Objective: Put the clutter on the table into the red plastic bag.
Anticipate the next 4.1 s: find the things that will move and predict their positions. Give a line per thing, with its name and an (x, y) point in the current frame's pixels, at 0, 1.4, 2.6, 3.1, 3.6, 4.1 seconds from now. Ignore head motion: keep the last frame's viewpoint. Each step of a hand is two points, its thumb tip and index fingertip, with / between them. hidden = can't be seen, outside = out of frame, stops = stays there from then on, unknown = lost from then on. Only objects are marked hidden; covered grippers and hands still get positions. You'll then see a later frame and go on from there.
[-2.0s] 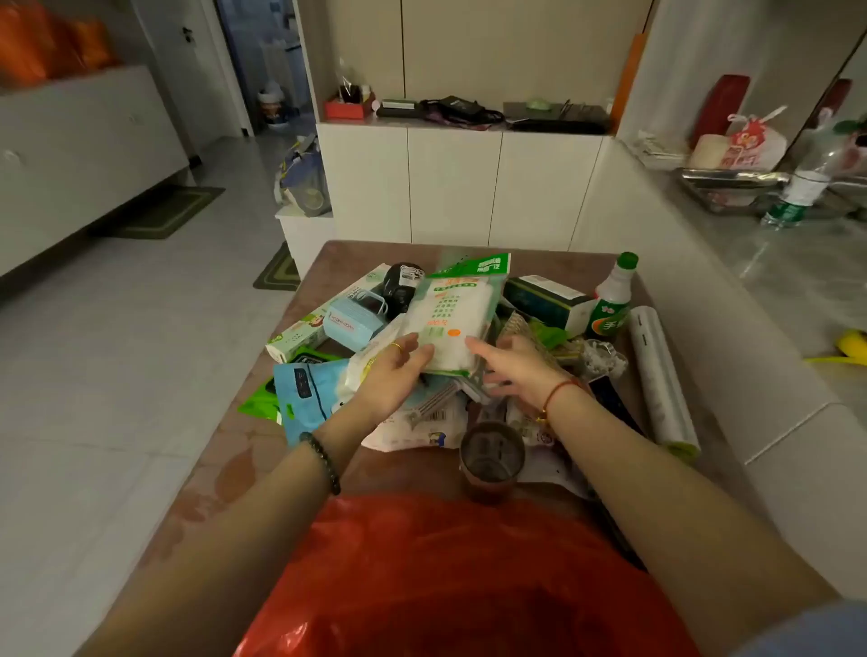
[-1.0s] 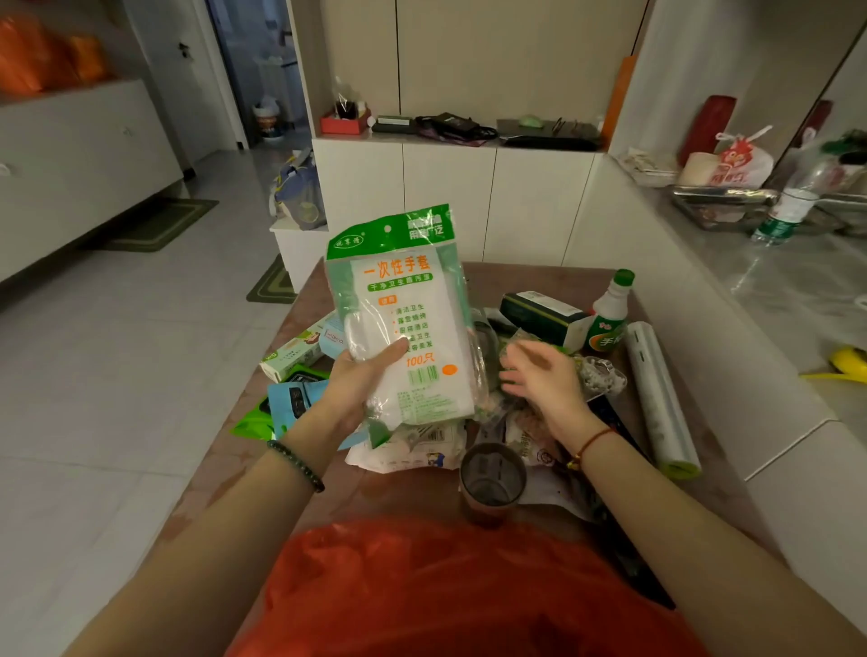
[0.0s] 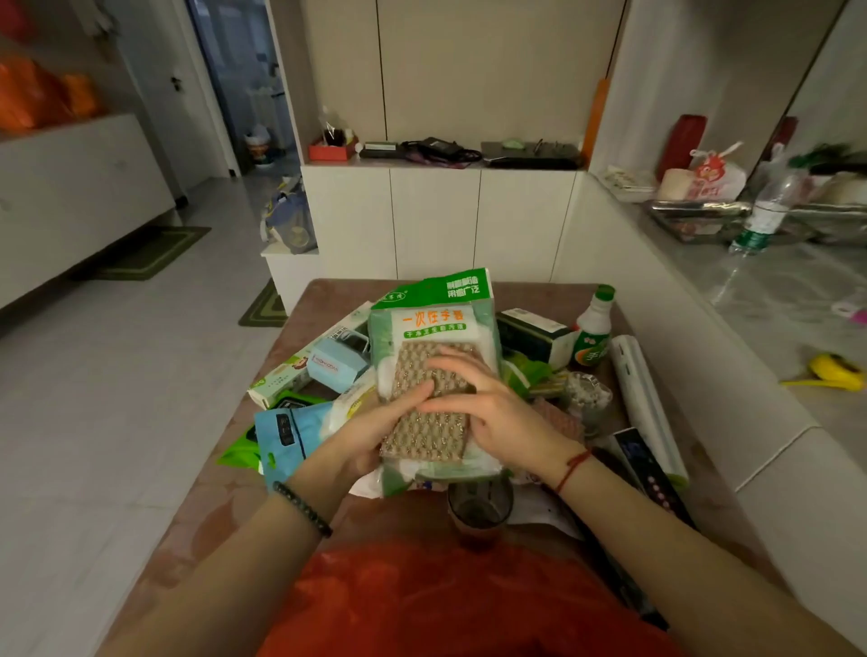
red plastic bag: (447, 605) (447, 605) (447, 605) (447, 605) outside (426, 651)
green and white disposable glove pack: (433, 379) (414, 380) (396, 351) (434, 537) outside outside
tan scouring pad: (431, 401) hidden hidden hidden hidden outside
pink scouring pad: (557, 419) (422, 393) (406, 370) (416, 553) (392, 652) outside
printed salt bag: (518, 459) (518, 459) (592, 334) (508, 603) outside outside
left hand: (430, 383)/(434, 375) (416, 386)/(413, 381) (398, 368)/(386, 358) (453, 543)/(447, 506) outside/(370, 594) (296, 570)/(308, 565)
right hand: (462, 407)/(419, 402) (486, 378)/(484, 366) (581, 339)/(606, 319) (499, 541)/(510, 448) unknown

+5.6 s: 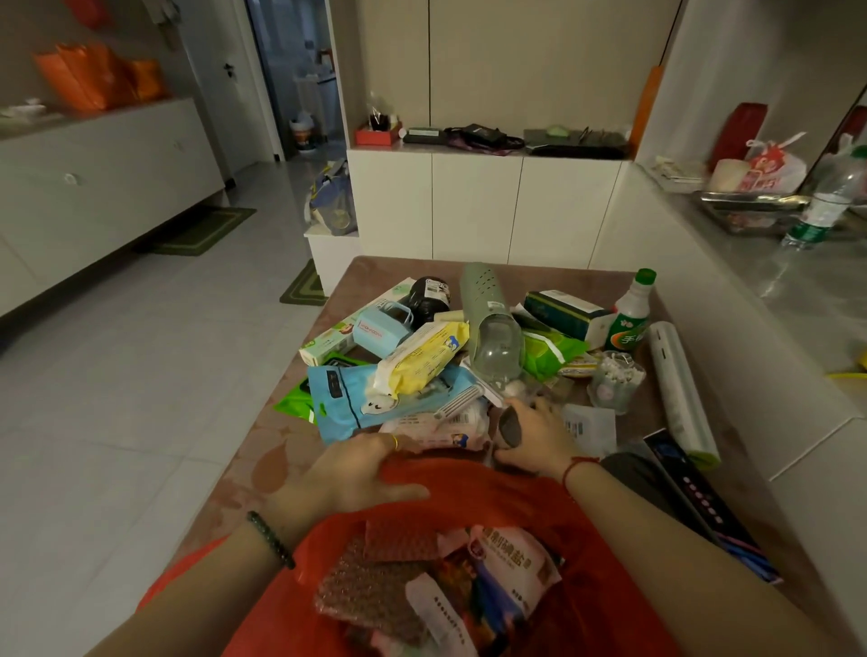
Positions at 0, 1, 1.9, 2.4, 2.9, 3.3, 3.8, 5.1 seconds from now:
red plastic bag: (440, 562) (441, 545) (438, 536) (431, 568) (425, 554) (421, 495) stops
brown translucent cup: (507, 431) (468, 512) stops
white lint roller: (474, 390) (474, 390) (499, 379) (444, 464) (395, 541) (401, 544) stops
yellow wipes pack: (420, 358) (420, 358) (420, 358) (420, 358) (420, 358) (411, 355) (413, 350) (322, 390)
blue smiley glove pack: (373, 397) (373, 397) (373, 397) (373, 397) (373, 397) (373, 397) (373, 397) (431, 274)
left hand: (428, 488)/(419, 447) (395, 419)/(398, 435) (396, 417)/(401, 432) (381, 436)/(388, 435) (374, 443)/(384, 440) (379, 346)/(382, 349) (390, 337)/(397, 348) (323, 370)/(333, 378)
right hand: (493, 454)/(507, 398) (475, 411)/(466, 394) (495, 379)/(495, 360) unknown

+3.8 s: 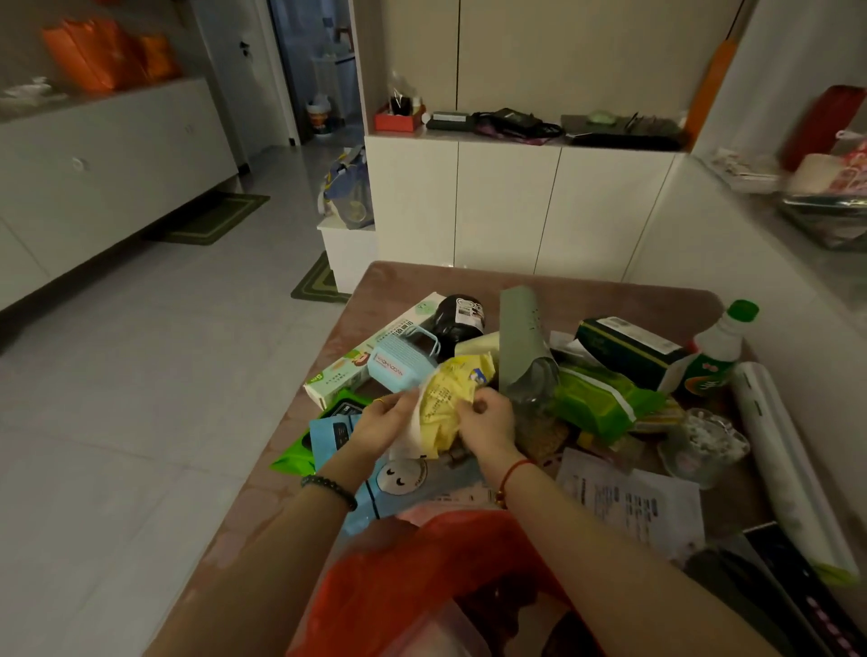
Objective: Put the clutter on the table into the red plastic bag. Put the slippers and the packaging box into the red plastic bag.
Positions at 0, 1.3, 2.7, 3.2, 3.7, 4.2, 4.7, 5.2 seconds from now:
red plastic bag: (433, 582) (433, 582) outside (446, 598) (446, 598) (446, 598) (462, 648) outside
yellow wipes pack: (444, 402) (320, 529) outside stops
blue smiley glove pack: (386, 471) (478, 325) outside outside stops
white wipes pack: (447, 508) (447, 508) (447, 508) (447, 508) (454, 483) (513, 487) outside outside
left hand: (417, 386)/(425, 399) (327, 490)/(342, 512) (367, 645)/outside (388, 458)/(380, 442) (429, 451)/(395, 443) (461, 512)/(450, 438) (378, 516)/(384, 540) (412, 506)/(428, 534)
right hand: (461, 403)/(463, 417) (491, 346)/(483, 333) outside (522, 465)/(522, 431) (452, 507)/(446, 438) (470, 482)/(501, 366) outside/(489, 585) outside/(676, 618)

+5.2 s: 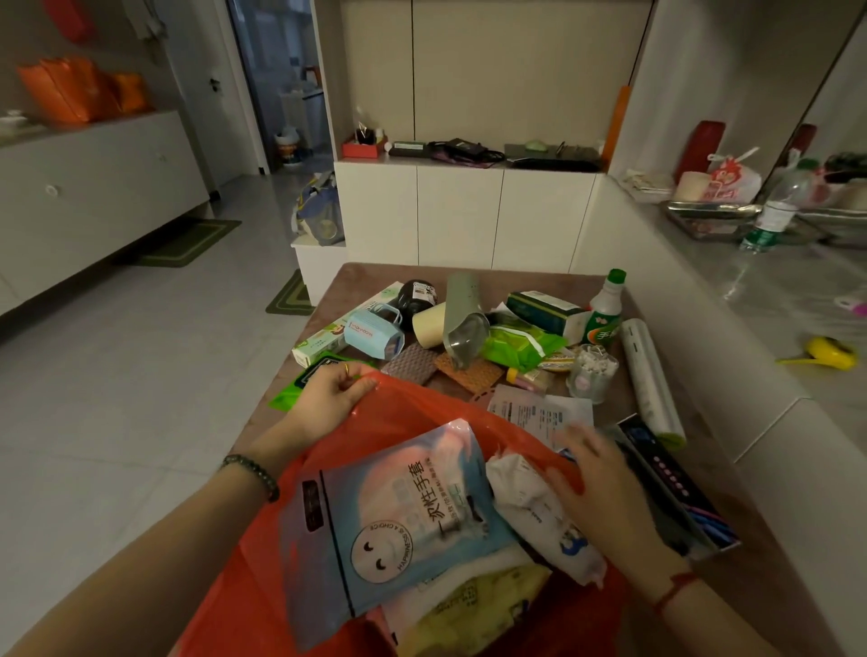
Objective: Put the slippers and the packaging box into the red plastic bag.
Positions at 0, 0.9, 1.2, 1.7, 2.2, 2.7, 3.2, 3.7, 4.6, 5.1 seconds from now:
red plastic bag: (420, 528) (440, 536) (446, 545) (462, 531) stops
white packet with pink disc: (538, 415) (538, 415) (538, 415) (528, 412) (527, 424) (510, 362) (492, 352) (503, 357) (429, 319) (415, 304)
packaged black eye mask: (664, 488) (664, 488) (664, 488) (664, 488) (664, 488) (664, 488) (664, 488) (640, 416) (471, 358) (467, 345)
packaged black eye mask: hidden hidden hidden hidden hidden hidden hidden (652, 478) (634, 486) (669, 323)
left hand: (375, 376)/(385, 385) (367, 381)/(354, 415) (390, 438)/(371, 464) (412, 404)/(404, 417) (409, 392)/(409, 403) (460, 389)/(456, 348) (475, 339)/(478, 328) (481, 347)/(487, 338) (476, 344)/(470, 336) (469, 335)/(465, 325)
right hand: (537, 469)/(545, 440) (605, 463)/(595, 475) (597, 570)/(590, 571) (518, 435)/(507, 399) (499, 423)/(502, 384) (529, 348)/(533, 349) (642, 416)/(651, 409) (662, 411)/(681, 402) (636, 480)/(661, 464) (654, 349)/(666, 335)

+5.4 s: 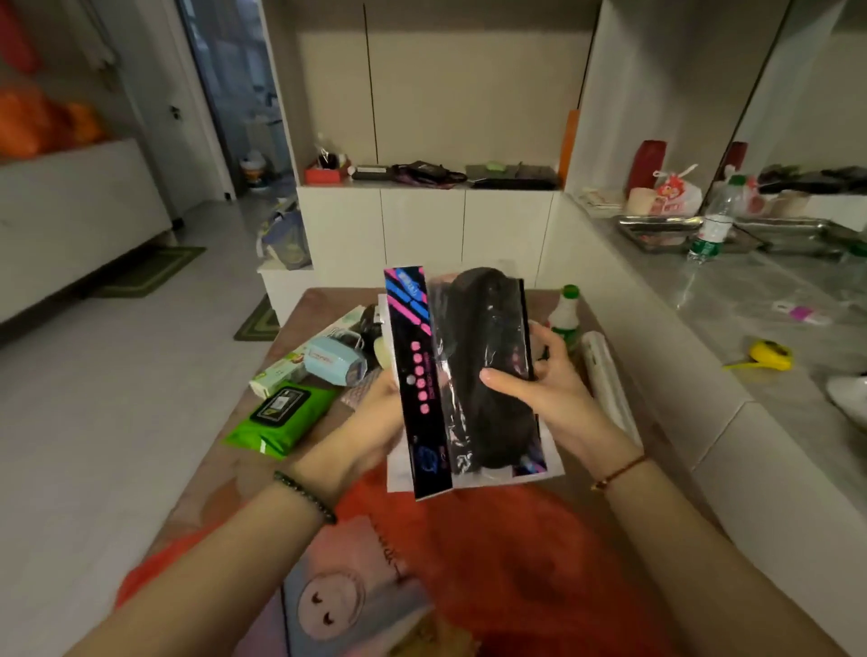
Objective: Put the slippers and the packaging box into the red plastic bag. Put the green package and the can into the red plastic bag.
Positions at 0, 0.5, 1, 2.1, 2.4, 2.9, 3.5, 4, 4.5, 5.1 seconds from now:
red plastic bag: (433, 576) (406, 626) (447, 562) (375, 472) (375, 472) (375, 472) (375, 472) (375, 472) (375, 472) (425, 553)
white packet with pink disc: (402, 467) (330, 618) (490, 538) hidden hidden hidden hidden hidden hidden hidden
packaged black eye mask: (531, 454) (403, 627) (492, 520) hidden hidden hidden hidden hidden hidden hidden
packaged black eye mask: (467, 377) (460, 491) (508, 482) (520, 531) (520, 531) (520, 531) (520, 531) (520, 531) (520, 531) hidden
green wipes pack with black lid: (280, 416) (280, 416) hidden (287, 412) (291, 421) (311, 420) (264, 407) (302, 408) (412, 504) (379, 527)
purple scouring pad: (359, 392) (359, 392) (359, 392) (359, 392) (359, 392) (359, 392) (371, 391) (432, 343) (502, 486) (450, 509)
left hand: (439, 386)/(452, 378) (323, 476)/(307, 462) (333, 414)/(329, 420) (312, 402)/(278, 380) (304, 429)/(267, 389) (303, 377)/(307, 387) (255, 353)/(265, 379) (250, 381)/(320, 381) (420, 533)/(398, 455) (329, 453)/(320, 445)
right hand: (477, 379)/(505, 335) (436, 523)/(419, 557) (518, 498)/(498, 488) (389, 349)/(382, 330) (332, 375)/(345, 369) (299, 378)/(298, 374) (357, 402)/(380, 409) (431, 377)/(435, 347) (523, 520)/(504, 491) (475, 550)/(455, 491)

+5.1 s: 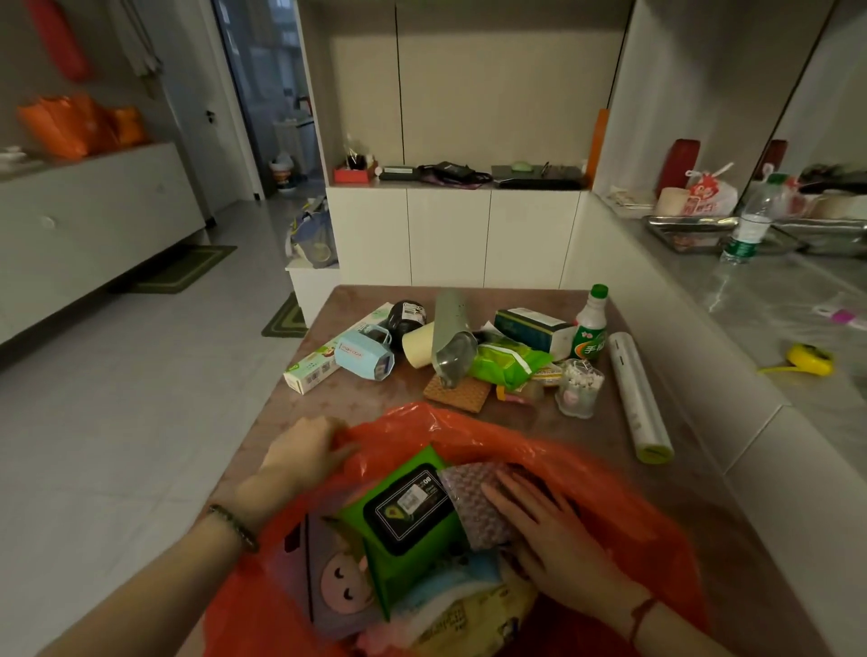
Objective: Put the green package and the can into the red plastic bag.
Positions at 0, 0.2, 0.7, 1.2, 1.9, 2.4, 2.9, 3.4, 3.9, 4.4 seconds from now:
red plastic bag: (454, 542) (462, 519) (454, 484) (460, 437) (460, 437) (460, 437) (456, 527) (429, 514) (425, 428) (428, 437)
purple scouring pad: (478, 501) (499, 487) stops
clear cotton swab container: (578, 387) (578, 387) (578, 387) (580, 390) (586, 368) (516, 381) (444, 448) (446, 433) stops
left hand: (364, 441)/(354, 433) (351, 384)/(350, 405) (375, 376)/(380, 383) (425, 326)/(433, 344) (572, 325)/(594, 363) (507, 324)/(540, 364) (398, 411)/(383, 407) (374, 424)/(360, 433) (357, 310)/(364, 336) (374, 339)/(368, 346)
right hand: (504, 541)/(485, 482) (511, 529)/(499, 458) (540, 413)/(527, 409) (553, 405)/(594, 382) (559, 371)/(588, 346) (538, 348)/(511, 353) (420, 469)/(449, 425) (543, 438)/(551, 406) (531, 309)/(530, 323) (502, 354)/(513, 361)

